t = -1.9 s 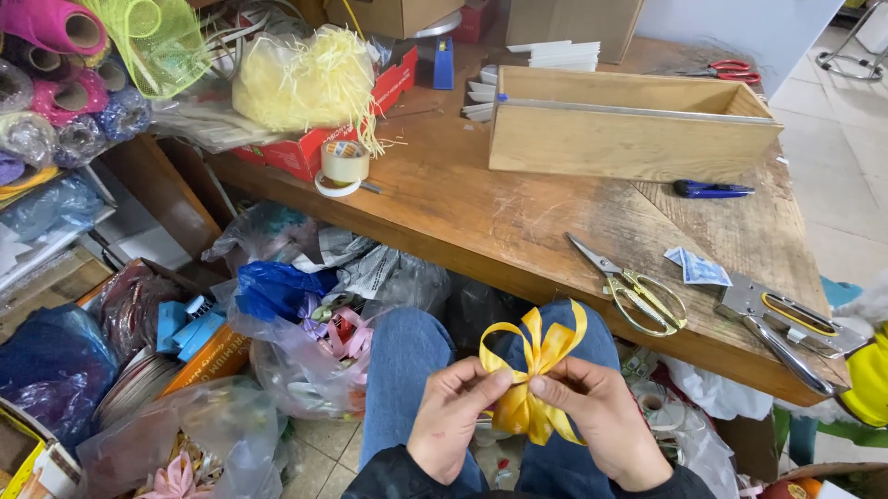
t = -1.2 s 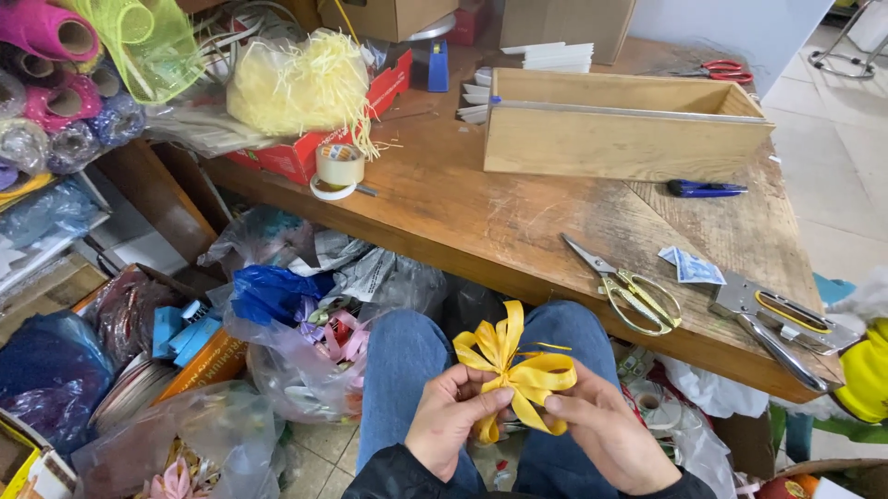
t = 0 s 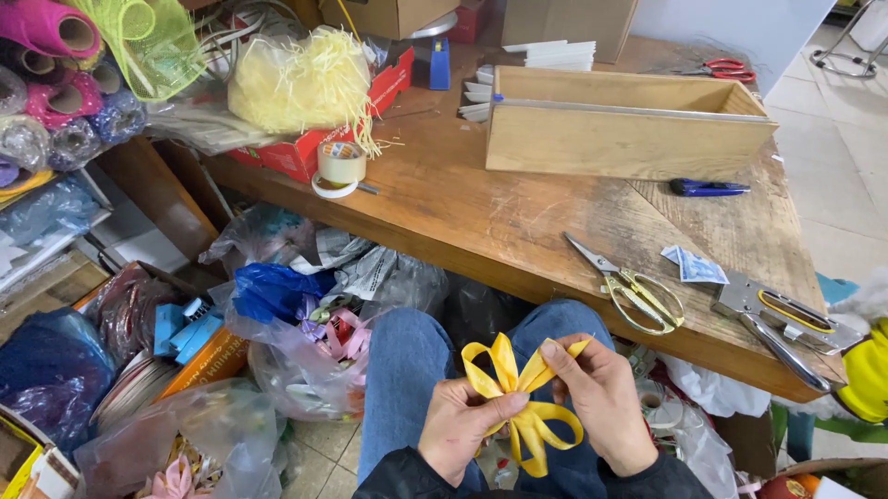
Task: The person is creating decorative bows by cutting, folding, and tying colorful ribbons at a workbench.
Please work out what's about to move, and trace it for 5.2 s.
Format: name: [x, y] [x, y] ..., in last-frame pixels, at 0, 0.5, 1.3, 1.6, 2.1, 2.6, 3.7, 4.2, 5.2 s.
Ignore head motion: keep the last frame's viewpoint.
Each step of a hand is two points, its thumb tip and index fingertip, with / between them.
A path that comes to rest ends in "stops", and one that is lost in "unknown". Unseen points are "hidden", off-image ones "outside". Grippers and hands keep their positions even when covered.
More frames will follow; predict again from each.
yellow ribbon bow: [519, 398] [499, 385] [516, 390] [518, 388] [516, 397] [509, 383] [545, 374] [567, 324] [354, 278]
left hand: [522, 397]/[521, 390] [496, 368]/[508, 364] [514, 397]/[508, 381] [514, 390]/[507, 370] [519, 401]/[518, 381] [505, 389]/[499, 366] [491, 383]/[487, 380] [506, 402]/[505, 375] [382, 318]/[383, 277]
right hand: [546, 347]/[545, 358] [533, 390]/[536, 380] [517, 394]/[530, 395] [535, 373]/[532, 377] [558, 373]/[559, 380] [552, 387]/[547, 358] [575, 357]/[578, 378] [597, 297]/[593, 315] [627, 304]/[640, 286]

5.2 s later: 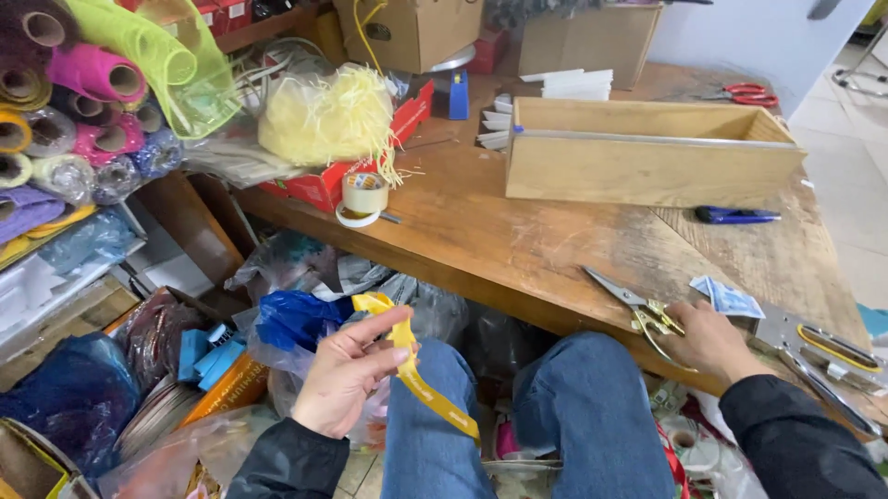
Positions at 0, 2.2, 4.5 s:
yellow ribbon bow: [379, 312] [393, 310] [397, 318]
gold-handled scissors: [647, 309] [521, 418] [586, 406]
yellow ribbon strip: [433, 396] [457, 372] hidden
left hand: [407, 353]/[408, 310] [430, 343]/[423, 292] [428, 348]/[419, 302]
right hand: [657, 336]/[670, 317] [540, 432]/[515, 444] [599, 434]/[584, 412]

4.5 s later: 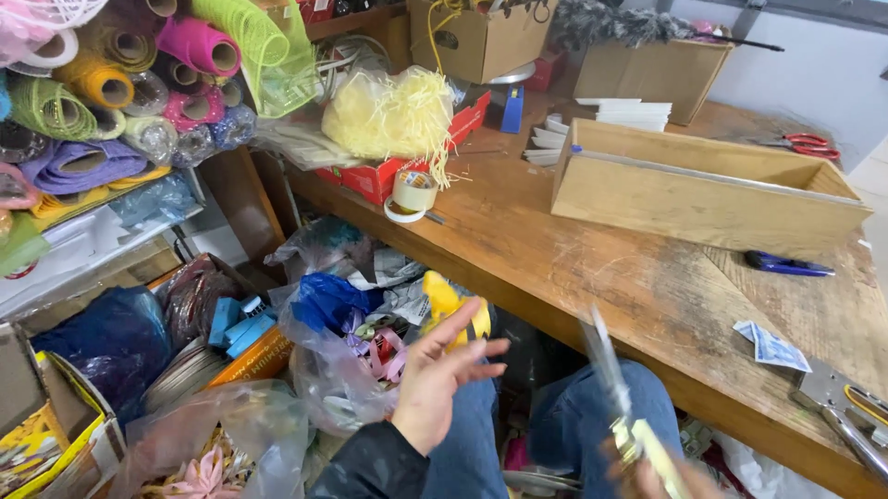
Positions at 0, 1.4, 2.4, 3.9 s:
yellow ribbon bow: [452, 310] [525, 375] [548, 385] [198, 483]
gold-handled scissors: [626, 427] [677, 355] stops
left hand: [481, 343]/[473, 298] [519, 369]/[502, 334] [507, 363]/[506, 346] outside
right hand: [634, 458]/[618, 434] [581, 455]/[608, 347] [584, 385]/[574, 377] [573, 459]/[562, 434]

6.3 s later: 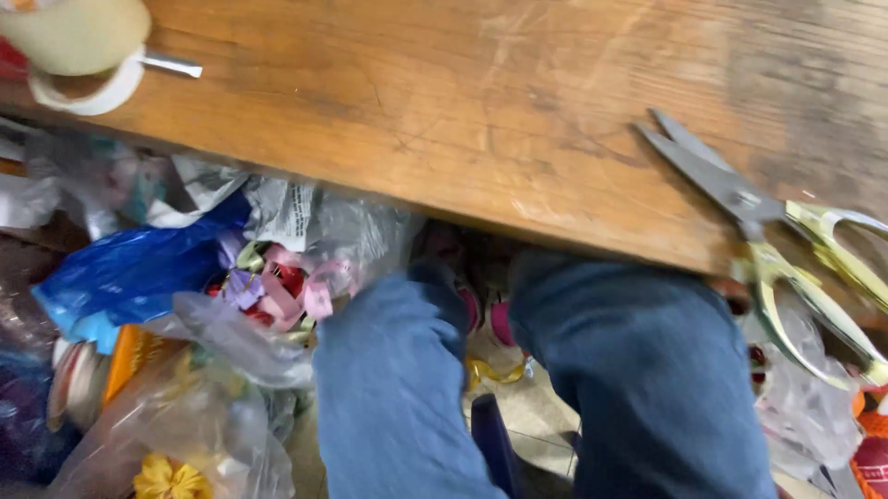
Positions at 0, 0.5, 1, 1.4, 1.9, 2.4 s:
yellow ribbon strip: [497, 371] [428, 393] [246, 449] outside [656, 464] outside

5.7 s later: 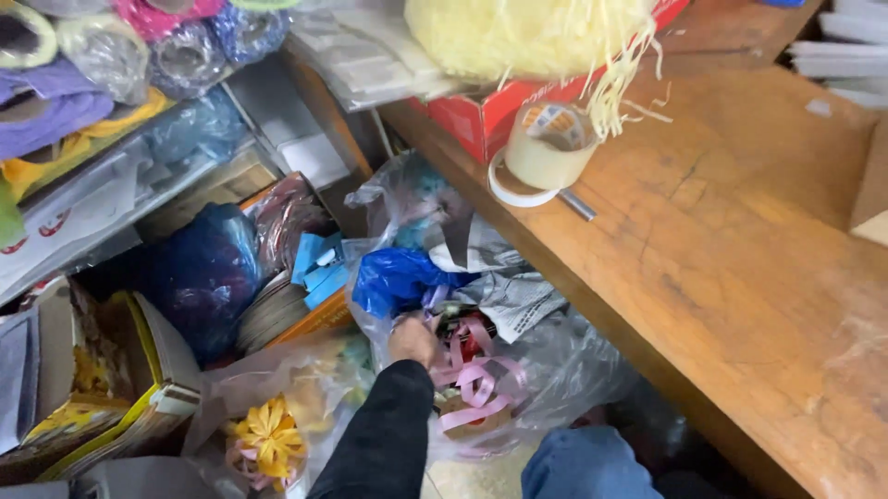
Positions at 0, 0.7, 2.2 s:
lilac ribbon bow: [430, 305] outside hidden
left hand: [438, 317]/[428, 324] outside outside
right hand: [560, 461]/[578, 445] outside outside

